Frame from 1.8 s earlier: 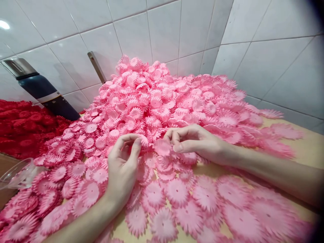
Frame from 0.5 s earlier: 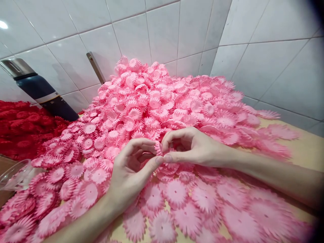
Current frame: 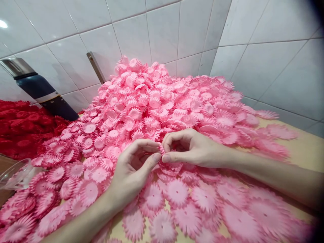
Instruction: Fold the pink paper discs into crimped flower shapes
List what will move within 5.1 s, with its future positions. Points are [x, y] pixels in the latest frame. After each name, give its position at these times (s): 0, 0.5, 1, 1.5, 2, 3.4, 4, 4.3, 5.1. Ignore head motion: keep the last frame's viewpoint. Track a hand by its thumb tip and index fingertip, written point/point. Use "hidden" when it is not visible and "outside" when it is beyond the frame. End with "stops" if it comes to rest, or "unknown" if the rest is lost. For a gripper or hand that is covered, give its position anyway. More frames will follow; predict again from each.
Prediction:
stack of pink paper discs: [161, 149] [159, 149] [161, 152] [157, 149] [159, 150] [160, 151] [148, 143] [149, 143] [156, 147]
left hand: [161, 155]/[162, 150] [160, 153]/[160, 150] [163, 157]/[163, 153] [155, 150]/[151, 153] [157, 155]/[162, 152] [162, 157]/[162, 156] [142, 142]/[142, 145] [148, 144]/[147, 146] [150, 149]/[153, 149]
right hand: [164, 164]/[168, 159] [164, 162]/[166, 160] [164, 161]/[163, 161] [163, 153]/[167, 155] [164, 157]/[163, 156] [164, 160]/[164, 159] [171, 141]/[181, 144] [166, 153]/[189, 151] [162, 156]/[164, 155]

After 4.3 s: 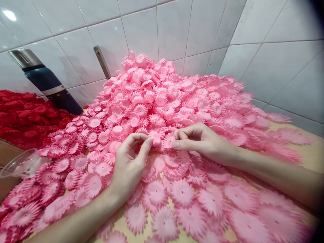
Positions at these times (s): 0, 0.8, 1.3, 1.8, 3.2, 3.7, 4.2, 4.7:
stack of pink paper discs: [154, 139] [161, 143] [149, 136] [165, 148] [167, 149] [166, 148] [167, 151] [168, 153]
left hand: [153, 140]/[152, 142] [156, 145]/[158, 146] [147, 139]/[148, 137] [165, 151]/[162, 146] [166, 156]/[171, 151] [166, 156]/[171, 150] [166, 155]/[168, 154] [166, 157]/[170, 156]
right hand: [172, 150]/[196, 150] [168, 153]/[169, 152] [170, 149]/[190, 140] [169, 159]/[170, 156] [169, 151]/[168, 154] [170, 162]/[170, 156] [172, 160]/[171, 159] [172, 163]/[168, 161]

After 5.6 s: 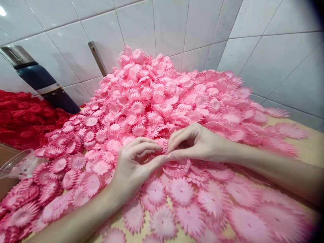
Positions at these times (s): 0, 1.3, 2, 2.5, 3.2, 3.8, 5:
stack of pink paper discs: [165, 150] [147, 126] [151, 135] [147, 136] [145, 131] [145, 134] [140, 132]
left hand: [169, 159]/[166, 152] [147, 123]/[146, 127] [149, 135]/[148, 131] [147, 135]/[143, 131] [146, 135]/[143, 127] [145, 134]/[143, 127] [138, 131]/[137, 129]
right hand: [170, 162]/[166, 160] [166, 119]/[175, 119] [161, 138]/[158, 137] [163, 116]/[172, 115] [147, 136]/[155, 138] [148, 143]/[159, 142] [143, 141]/[148, 143]

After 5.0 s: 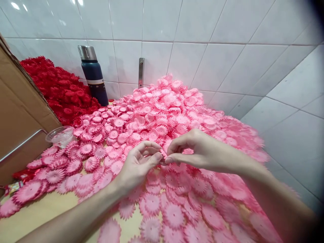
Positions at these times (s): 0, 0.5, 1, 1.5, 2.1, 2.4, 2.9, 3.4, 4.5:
stack of pink paper discs: [164, 155] [165, 156] [163, 155] [165, 159] [167, 164] [166, 163] [166, 165] [167, 163] [164, 155]
left hand: [164, 155]/[161, 150] [168, 160]/[162, 152] [166, 158]/[160, 156] [170, 164]/[162, 158] [172, 170]/[164, 159] [171, 171]/[164, 161] [171, 175]/[164, 162] [165, 166]/[162, 163] [164, 156]/[159, 153]
right hand: [166, 164]/[166, 166] [168, 161]/[168, 166] [165, 159]/[170, 165] [169, 170]/[171, 170] [171, 170]/[174, 172] [169, 176]/[180, 174] [170, 177]/[175, 176] [172, 166]/[178, 169] [174, 156]/[177, 155]

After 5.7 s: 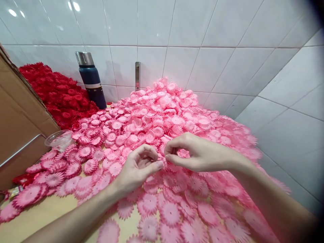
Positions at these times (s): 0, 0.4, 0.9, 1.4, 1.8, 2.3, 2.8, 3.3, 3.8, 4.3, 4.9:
left hand: [165, 163]/[158, 159] [162, 160]/[156, 157] [162, 158]/[158, 155] [162, 160]/[158, 154] [164, 162]/[157, 155] [165, 162]/[157, 158] [160, 158]/[151, 155] [161, 158]/[156, 155] [163, 159]/[157, 156] [164, 162]/[157, 157] [163, 159]/[157, 155]
right hand: [170, 158]/[172, 165] [170, 141]/[173, 141] [163, 166]/[166, 167] [164, 165]/[165, 168] [164, 165]/[167, 170] [169, 162]/[171, 166] [176, 142]/[178, 147] [161, 165]/[166, 166] [166, 168]/[166, 168] [164, 171]/[168, 169] [165, 165]/[164, 168]

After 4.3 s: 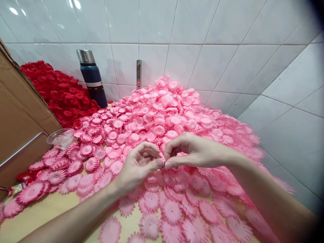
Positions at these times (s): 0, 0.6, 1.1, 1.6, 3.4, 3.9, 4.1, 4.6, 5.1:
left hand: [166, 160]/[159, 155] [165, 158]/[159, 154] [166, 159]/[160, 156] [166, 160]/[159, 154] [164, 163]/[171, 163] [105, 118]/[103, 114] unknown
right hand: [166, 170]/[170, 168] [167, 163]/[166, 167] [167, 163]/[169, 166] [170, 169]/[172, 168] [190, 121]/[205, 132] [206, 108]/[207, 130] unknown

